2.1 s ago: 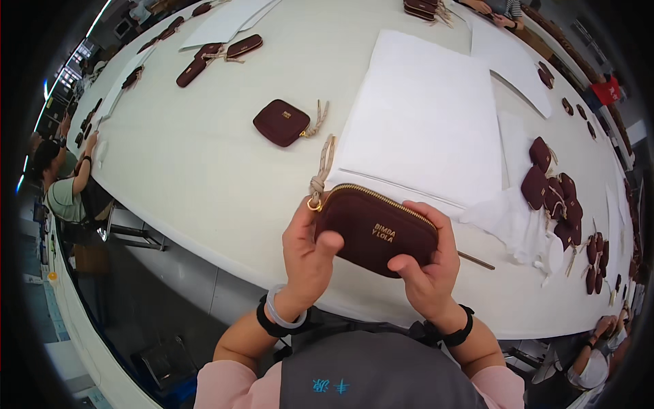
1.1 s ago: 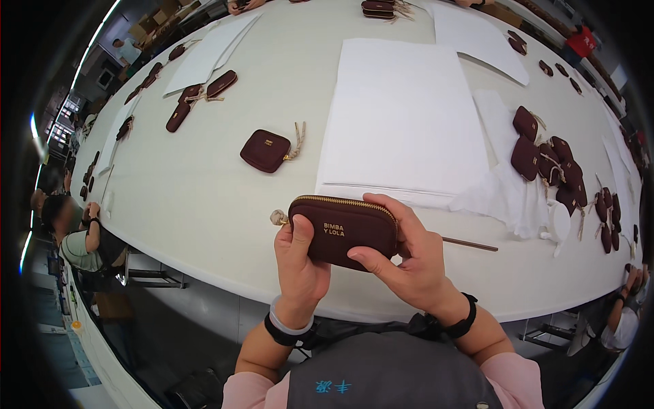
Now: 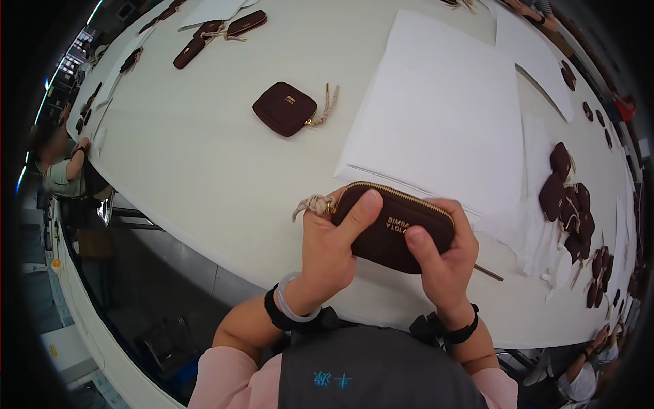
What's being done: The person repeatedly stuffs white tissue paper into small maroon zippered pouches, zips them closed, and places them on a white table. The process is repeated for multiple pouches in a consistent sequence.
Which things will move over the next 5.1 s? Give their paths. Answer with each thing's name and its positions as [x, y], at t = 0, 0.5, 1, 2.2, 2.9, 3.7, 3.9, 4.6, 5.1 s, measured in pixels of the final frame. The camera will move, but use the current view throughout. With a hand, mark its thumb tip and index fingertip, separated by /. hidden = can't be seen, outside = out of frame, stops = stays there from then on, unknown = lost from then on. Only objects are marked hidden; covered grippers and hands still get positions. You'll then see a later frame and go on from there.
maroon zippered pouch: [393, 228] [405, 241] [422, 248] [417, 301] [401, 222] [411, 255] [400, 239] [425, 256] [423, 255]
left hand: [367, 195]/[385, 191] [377, 227]/[372, 184] [366, 261]/[390, 186] [357, 324]/[390, 253] [354, 237]/[375, 194] [373, 277]/[373, 212] [362, 266]/[375, 208] [388, 280]/[390, 223] [385, 252]/[392, 220]
right hand: [408, 232]/[417, 205] [432, 246]/[436, 188] [457, 248]/[430, 204] [400, 345]/[440, 279] [418, 321]/[502, 206] [414, 293]/[476, 239] [410, 334]/[517, 222] [442, 282]/[469, 224] [455, 253]/[459, 219]

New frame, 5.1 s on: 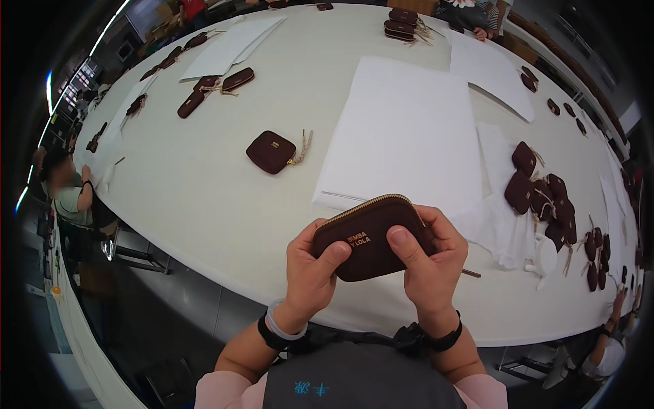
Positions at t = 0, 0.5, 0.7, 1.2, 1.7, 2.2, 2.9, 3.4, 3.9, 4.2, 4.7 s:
maroon zippered pouch: [372, 238] [389, 220] [393, 221] [403, 208] [421, 189] [388, 198] [370, 211] [391, 218] [396, 228] [386, 235] [359, 278]
left hand: [341, 238]/[349, 220] [356, 221]/[363, 202] [371, 233]/[363, 197] [378, 218]/[368, 180] [391, 182]/[393, 161] [366, 202]/[360, 173] [344, 184]/[350, 189] [376, 192]/[362, 203] [366, 212]/[375, 197] [351, 216]/[376, 213] [337, 263]/[335, 252]
right hand: [392, 229]/[396, 206] [417, 204]/[411, 190] [415, 196]/[411, 178] [442, 198]/[440, 176] [444, 199]/[449, 160] [432, 192]/[424, 172] [391, 203]/[410, 197] [426, 189]/[409, 189] [443, 201]/[420, 185] [399, 248]/[413, 206] [366, 266]/[375, 230]

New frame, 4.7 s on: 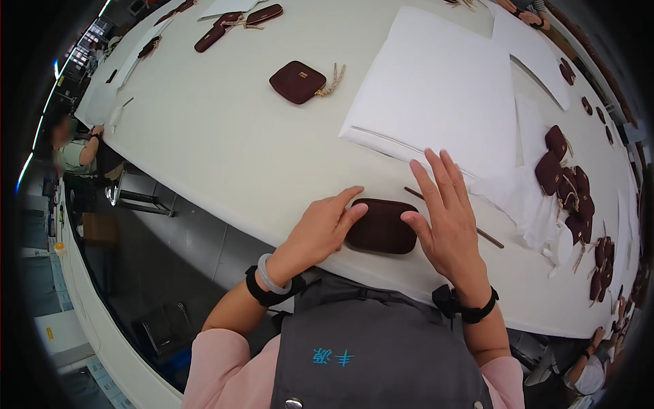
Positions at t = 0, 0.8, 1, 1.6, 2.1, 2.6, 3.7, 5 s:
maroon zippered pouch: [381, 226] [386, 224] [386, 224] [386, 224] [390, 221] [394, 228] [424, 217] [427, 194]
left hand: [361, 205]/[358, 195] [318, 185]/[324, 176] [320, 187]/[326, 179] [338, 200]/[345, 185] [365, 211]/[370, 188] [350, 204]/[372, 191] [405, 222]/[389, 158] [386, 177]/[405, 180]
right hand: [397, 211]/[410, 172] [362, 269]/[346, 204] [393, 261]/[384, 198] [415, 247]/[425, 202] [415, 238]/[431, 201] [414, 253]/[432, 209] [478, 211]/[451, 192] [472, 210]/[475, 163]

